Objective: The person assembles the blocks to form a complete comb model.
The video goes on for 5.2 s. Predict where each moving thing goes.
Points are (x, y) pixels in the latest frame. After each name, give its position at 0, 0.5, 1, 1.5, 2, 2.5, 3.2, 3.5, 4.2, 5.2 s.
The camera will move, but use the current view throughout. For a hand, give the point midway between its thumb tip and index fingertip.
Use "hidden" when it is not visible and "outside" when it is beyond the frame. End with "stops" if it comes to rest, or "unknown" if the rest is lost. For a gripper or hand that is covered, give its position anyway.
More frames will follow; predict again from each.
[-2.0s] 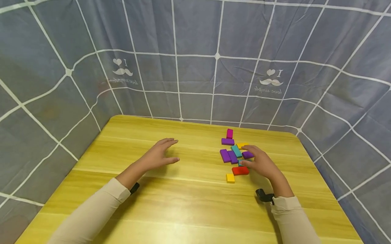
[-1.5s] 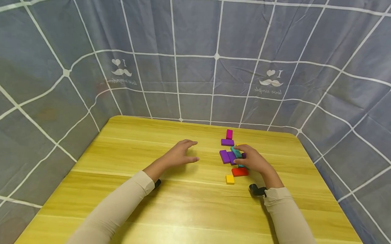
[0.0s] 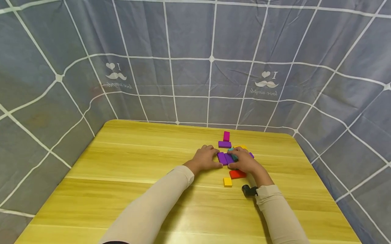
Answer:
purple rectangular block: (222, 159) (220, 158) (220, 159) (217, 158) (198, 147) (195, 145) stops
purple rectangular block: (229, 159) (229, 159) (228, 160) (228, 160) (228, 161) (228, 160) (228, 160) (228, 160) (222, 157) (200, 158)
left hand: (219, 159) (218, 159) (216, 159) (214, 158) (195, 148) (192, 145) stops
right hand: (226, 159) (227, 159) (226, 160) (226, 160) (226, 160) (226, 160) (225, 161) (226, 160) (220, 157) (197, 158)

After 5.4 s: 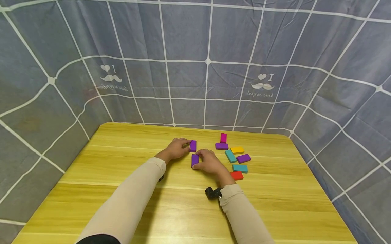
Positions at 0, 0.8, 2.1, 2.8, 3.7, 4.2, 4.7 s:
left hand: (188, 145) (189, 145) (191, 155) stops
right hand: (192, 161) (191, 158) (196, 156) (217, 162) (236, 178) (237, 179) (232, 182)

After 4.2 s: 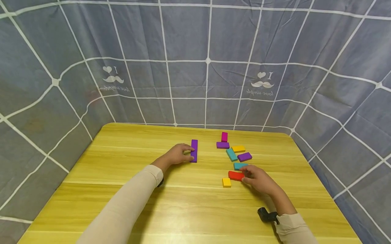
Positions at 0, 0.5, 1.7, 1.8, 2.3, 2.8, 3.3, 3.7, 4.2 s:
red rectangular block: (236, 176) (233, 177) (226, 172) (226, 173) (226, 168) (210, 166) (199, 166) (194, 168) (194, 168)
right hand: (238, 176) (234, 179) (226, 174) (226, 174) (226, 169) (210, 167) (199, 167) (194, 169) (194, 169)

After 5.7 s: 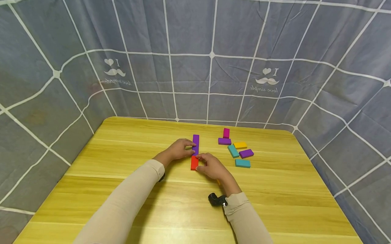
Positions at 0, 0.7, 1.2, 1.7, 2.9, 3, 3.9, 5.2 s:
small yellow square block: (221, 180) (221, 180) (221, 180) (221, 180) (221, 180) (220, 180) (220, 177) (195, 170)
left hand: (193, 149) (193, 149) (192, 151) (193, 157) stops
right hand: (194, 163) (194, 161) (195, 159) (194, 159) (218, 174) (220, 176) (220, 177) (195, 170)

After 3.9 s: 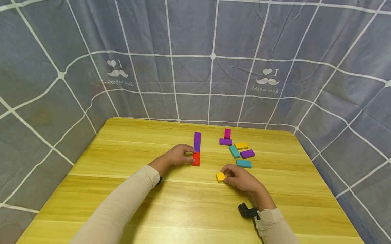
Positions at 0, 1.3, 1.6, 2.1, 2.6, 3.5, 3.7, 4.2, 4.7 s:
small yellow square block: (221, 177) (196, 170) stops
right hand: (221, 177) (196, 170) (196, 171) (196, 170) (196, 169) (225, 165) (237, 163) (245, 164) (242, 167)

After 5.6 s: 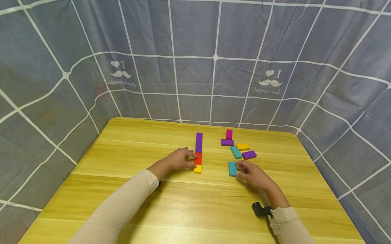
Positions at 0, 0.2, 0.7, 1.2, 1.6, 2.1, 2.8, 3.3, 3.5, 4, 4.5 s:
teal rectangular block: (233, 169) (233, 169) (232, 168) (230, 170) (217, 171) (204, 177) (198, 183) (197, 181) stops
right hand: (234, 170) (234, 168) (232, 169) (229, 170) (216, 172) (204, 177) (198, 185) (197, 182) (197, 182) (198, 180) (226, 160)

